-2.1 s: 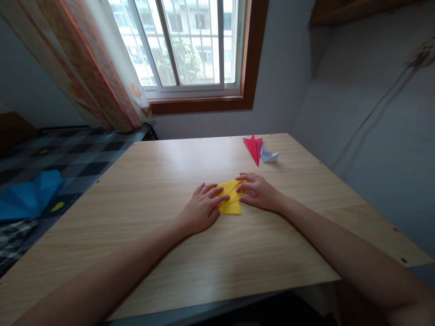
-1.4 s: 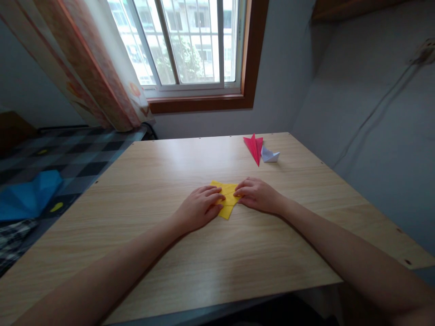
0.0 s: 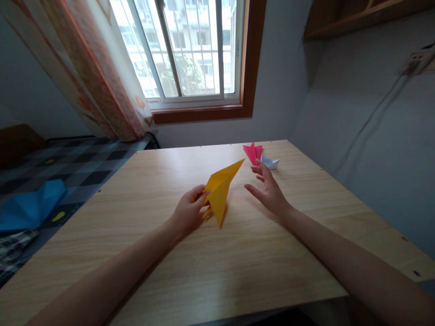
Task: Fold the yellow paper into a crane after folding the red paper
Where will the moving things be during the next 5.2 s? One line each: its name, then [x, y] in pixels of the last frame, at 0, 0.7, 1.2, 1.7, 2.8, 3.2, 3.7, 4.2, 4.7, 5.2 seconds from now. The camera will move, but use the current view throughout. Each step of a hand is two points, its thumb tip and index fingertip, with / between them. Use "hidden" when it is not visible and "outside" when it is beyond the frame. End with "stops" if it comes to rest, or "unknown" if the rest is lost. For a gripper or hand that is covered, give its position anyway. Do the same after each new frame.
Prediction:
yellow origami paper: [220, 189] [230, 197] [237, 212] [230, 205] [229, 204] [229, 203] [231, 207] stops
left hand: [213, 195]/[215, 197] [219, 200]/[227, 201] [225, 220]/[238, 207] [223, 218]/[229, 208] [227, 220]/[227, 201] [226, 220]/[227, 205] [225, 224]/[231, 209] [227, 228]/[230, 211] [228, 228]/[229, 214] [223, 220]/[229, 209]
right hand: [245, 185]/[253, 161] [240, 189]/[235, 187] [235, 202]/[231, 201] [240, 198]/[234, 195] [242, 208]/[236, 200] [245, 207]/[237, 202] [241, 203]/[239, 204] [240, 204]/[240, 202] [240, 209]/[239, 209] [241, 209]/[236, 210]

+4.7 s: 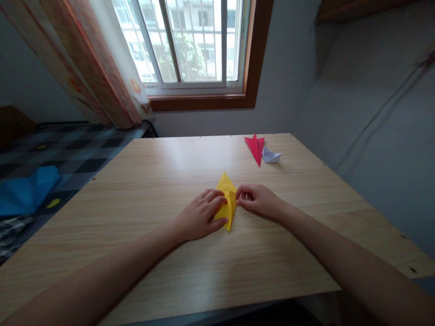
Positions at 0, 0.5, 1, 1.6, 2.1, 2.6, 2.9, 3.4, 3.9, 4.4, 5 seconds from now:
left hand: [226, 220]/[227, 207] [221, 212]/[228, 202] [224, 213]/[233, 207] [224, 214]/[232, 209] [223, 212]/[230, 207] [225, 213]/[229, 206] [224, 212]/[227, 205] [223, 211]/[228, 206] [223, 211]/[228, 204] [223, 211]/[227, 205] [226, 222]/[226, 205]
right hand: [239, 202]/[238, 202] [240, 202]/[235, 203] [241, 200]/[234, 203] [242, 200]/[234, 202] [243, 200]/[231, 198] [248, 197]/[235, 197] [248, 203]/[233, 204] [247, 208]/[231, 211] [247, 215]/[229, 222] [247, 221]/[230, 229] [245, 232]/[227, 242]

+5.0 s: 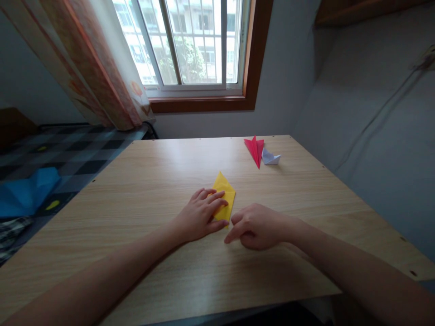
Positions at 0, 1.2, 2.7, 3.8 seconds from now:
yellow origami paper: [226, 197] [226, 198] [226, 205] [228, 201]
left hand: [226, 224]/[226, 207] [225, 225]/[226, 203] [203, 215]/[226, 202] [219, 205]/[218, 210]
right hand: [245, 234]/[226, 245] [247, 201]/[234, 198] [240, 204]/[234, 199] [242, 202]/[235, 198]

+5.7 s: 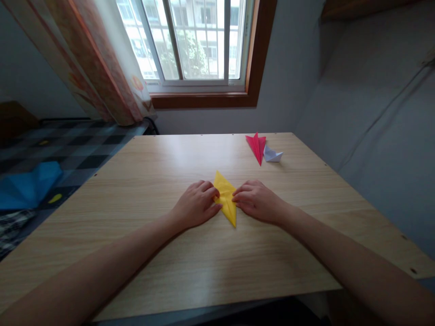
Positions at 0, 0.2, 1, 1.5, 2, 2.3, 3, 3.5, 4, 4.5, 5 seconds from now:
left hand: [220, 205]/[217, 200] [220, 205]/[217, 201] [225, 212]/[220, 209] [227, 216]/[221, 209] [229, 219]/[221, 210] [230, 221]/[222, 209] [235, 228]/[223, 209] [219, 201]/[220, 200] [215, 196]/[219, 196] [210, 191]/[218, 191] [220, 201]/[224, 195]
right hand: [237, 204]/[233, 204] [237, 206]/[233, 206] [236, 210]/[232, 207] [236, 210]/[232, 207] [236, 213]/[233, 207] [236, 213]/[233, 207] [236, 213]/[233, 206] [235, 211]/[232, 206] [234, 210]/[226, 206] [234, 211]/[226, 206] [236, 207]/[226, 198]

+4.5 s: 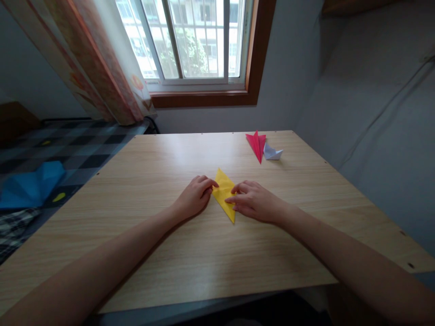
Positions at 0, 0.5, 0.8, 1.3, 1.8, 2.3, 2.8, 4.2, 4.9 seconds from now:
left hand: [211, 188]/[218, 189] [220, 199]/[224, 193] [220, 199]/[225, 192] [224, 208]/[232, 206] [224, 213]/[236, 210] [224, 213]/[235, 209] [225, 215]/[234, 207] [225, 209]/[231, 203] [224, 207]/[231, 197]
right hand: [234, 208]/[226, 204] [236, 204]/[226, 196] [236, 204]/[231, 195] [239, 193]/[234, 191] [238, 196]/[235, 187] [241, 195]/[234, 186] [242, 193]/[235, 187] [240, 196]/[229, 193] [240, 196]/[228, 193]

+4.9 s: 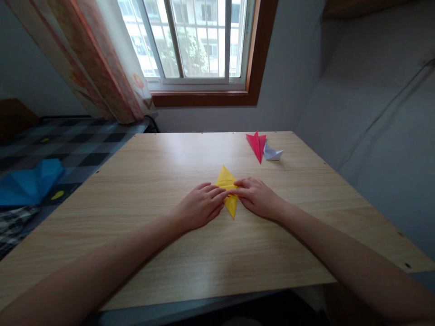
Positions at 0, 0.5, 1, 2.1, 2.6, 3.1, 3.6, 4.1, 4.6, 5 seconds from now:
right hand: [240, 196]/[227, 193] [239, 196]/[230, 190] [236, 197]/[229, 189] [236, 197]/[230, 189] [237, 196]/[231, 189] [239, 195]/[233, 190] [241, 193]/[234, 191] stops

